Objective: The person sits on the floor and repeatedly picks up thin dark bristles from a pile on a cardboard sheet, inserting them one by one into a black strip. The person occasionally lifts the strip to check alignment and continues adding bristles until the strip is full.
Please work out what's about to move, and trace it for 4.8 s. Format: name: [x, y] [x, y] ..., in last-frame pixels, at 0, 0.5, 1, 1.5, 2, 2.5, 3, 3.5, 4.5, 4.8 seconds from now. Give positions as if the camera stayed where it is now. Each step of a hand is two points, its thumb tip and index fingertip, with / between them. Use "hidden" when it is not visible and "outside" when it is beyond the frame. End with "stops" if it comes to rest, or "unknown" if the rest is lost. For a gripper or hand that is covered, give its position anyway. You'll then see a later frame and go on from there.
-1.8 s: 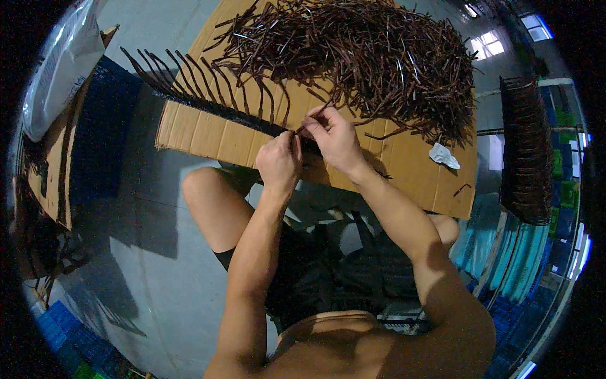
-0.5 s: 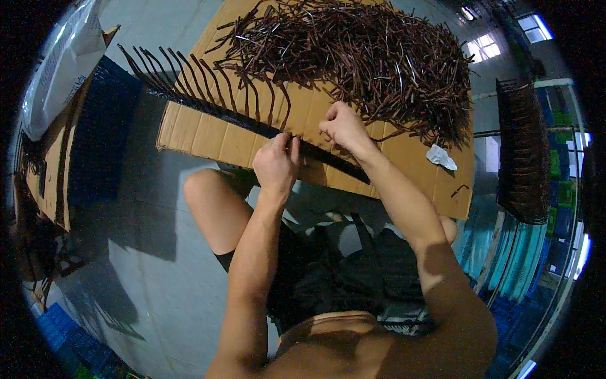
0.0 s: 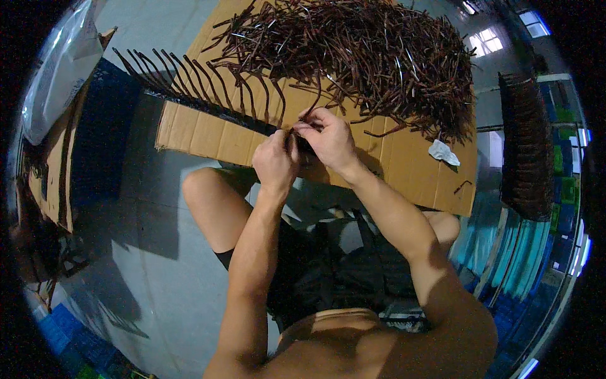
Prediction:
curved dark brown bristle: [282, 100] [279, 99] [272, 100] [272, 98] [267, 100] [256, 94] [255, 95] [245, 95] [247, 92] [249, 91]
curved dark brown bristle: [317, 97] [294, 104] [286, 104] [287, 102] [282, 105] [270, 97] [270, 99] [259, 99] [261, 96] [263, 94]
curved dark brown bristle: hidden hidden [327, 91] [322, 96] [294, 109] [285, 101] [285, 103] [272, 103] [274, 101] [277, 99]
curved dark brown bristle: hidden hidden hidden hidden hidden [322, 83] [322, 96] [284, 107] [286, 105] [288, 104]
right hand: [299, 124]/[302, 119] [299, 108]/[298, 110] [311, 113]/[317, 112] [304, 123]/[302, 120] [296, 130]/[298, 126] [332, 90]/[330, 79] [305, 117]/[310, 104] [311, 122]/[306, 115] [336, 103]/[333, 99] [325, 99]/[325, 91]

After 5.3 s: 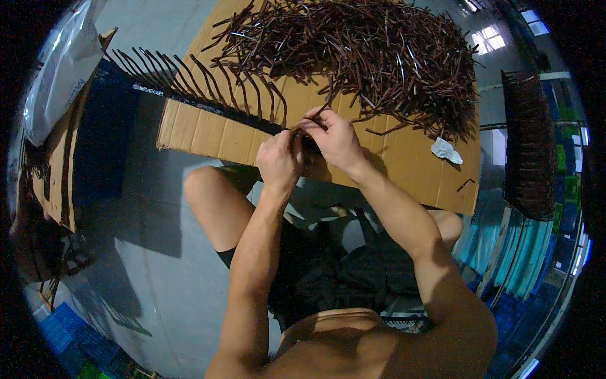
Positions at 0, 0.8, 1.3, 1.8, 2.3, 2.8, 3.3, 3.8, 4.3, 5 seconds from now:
long black strip: [232, 114] [230, 111] [227, 111] [227, 110] [225, 109] [224, 110] [225, 109] [212, 106] stops
curved dark brown bristle: [272, 99] [263, 95] [263, 96] [262, 96] [248, 93] [249, 93] [250, 92] hidden hidden hidden
curved dark brown bristle: [284, 104] [275, 100] [276, 100] [274, 101] [260, 97] [262, 97] [263, 95] [245, 94] stops
curved dark brown bristle: [328, 102] [296, 104] [298, 103] [296, 104] [281, 102] [282, 100] [283, 99] [264, 98] stops
curved dark brown bristle: hidden [326, 86] [331, 107] [333, 109] [295, 106] [296, 105] [297, 102] [279, 102] stops
curved dark brown bristle: hidden hidden hidden hidden hidden [316, 97] [325, 100] [299, 109] stops
curved dark brown bristle: hidden hidden hidden hidden hidden hidden hidden [330, 94] [330, 111] [318, 110]
right hand: [307, 121]/[306, 118] [337, 89]/[335, 87] [317, 115]/[320, 114] [320, 116]/[322, 114] [321, 86]/[319, 79] [316, 114]/[315, 110] [306, 125]/[311, 119] [328, 101]/[331, 96] [317, 118]/[316, 119] [310, 132]/[311, 127]

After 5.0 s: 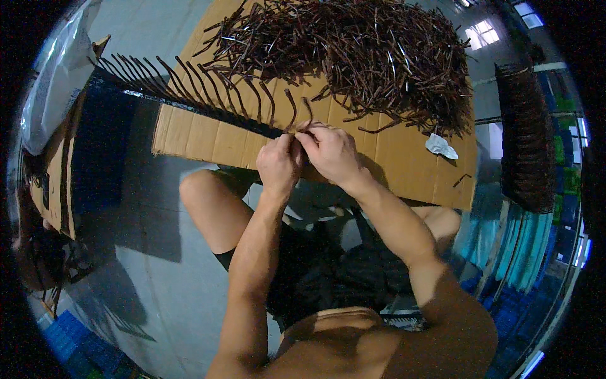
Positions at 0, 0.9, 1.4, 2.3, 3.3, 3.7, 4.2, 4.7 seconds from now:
long black strip: [206, 111] [201, 111] [202, 110] [204, 110] [203, 110] [228, 119] [455, 197] [497, 210]
curved dark brown bristle: [240, 98] [230, 96] [224, 96] [228, 95] [229, 92] hidden hidden hidden
curved dark brown bristle: [259, 100] [249, 99] [243, 100] [246, 98] [248, 96] hidden hidden hidden
curved dark brown bristle: [273, 104] [263, 103] [256, 104] [259, 101] [261, 99] hidden hidden hidden
curved dark brown bristle: [294, 110] [283, 108] [276, 109] [279, 106] [280, 104] hidden hidden hidden
curved dark brown bristle: [310, 112] [297, 112] [290, 112] [293, 109] [293, 108] hidden hidden hidden
curved dark brown bristle: hidden [320, 106] [308, 117] [305, 113] [305, 111] hidden hidden hidden
curved dark brown bristle: hidden hidden hidden [337, 123] [326, 115] hidden hidden hidden
left hand: [298, 141]/[291, 144] [302, 143]/[295, 140] [298, 141]/[291, 145] [311, 146]/[304, 149] [311, 144]/[304, 147] [364, 164]/[354, 168] [325, 170]/[306, 147] [471, 199]/[471, 185]
right hand: [302, 134]/[303, 128] [317, 110]/[316, 107] [306, 137]/[304, 130] [328, 132]/[330, 127] [319, 138]/[322, 126] [328, 149]/[313, 149] [482, 209]/[470, 197] [507, 215]/[506, 212]

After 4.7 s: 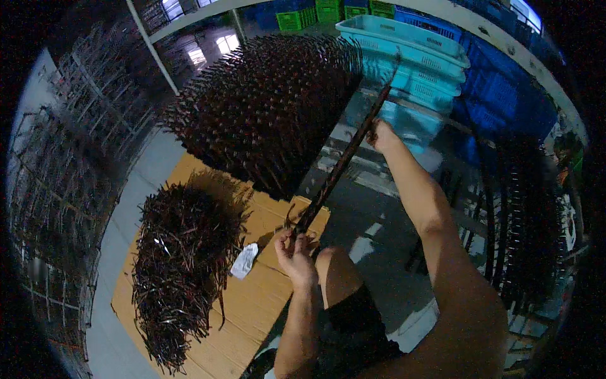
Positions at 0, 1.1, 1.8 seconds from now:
left hand: [296, 237]/[285, 231] [299, 299]/[303, 293] outside
right hand: [370, 119]/[365, 121] [483, 135]/[486, 109] [220, 367]/[204, 369]

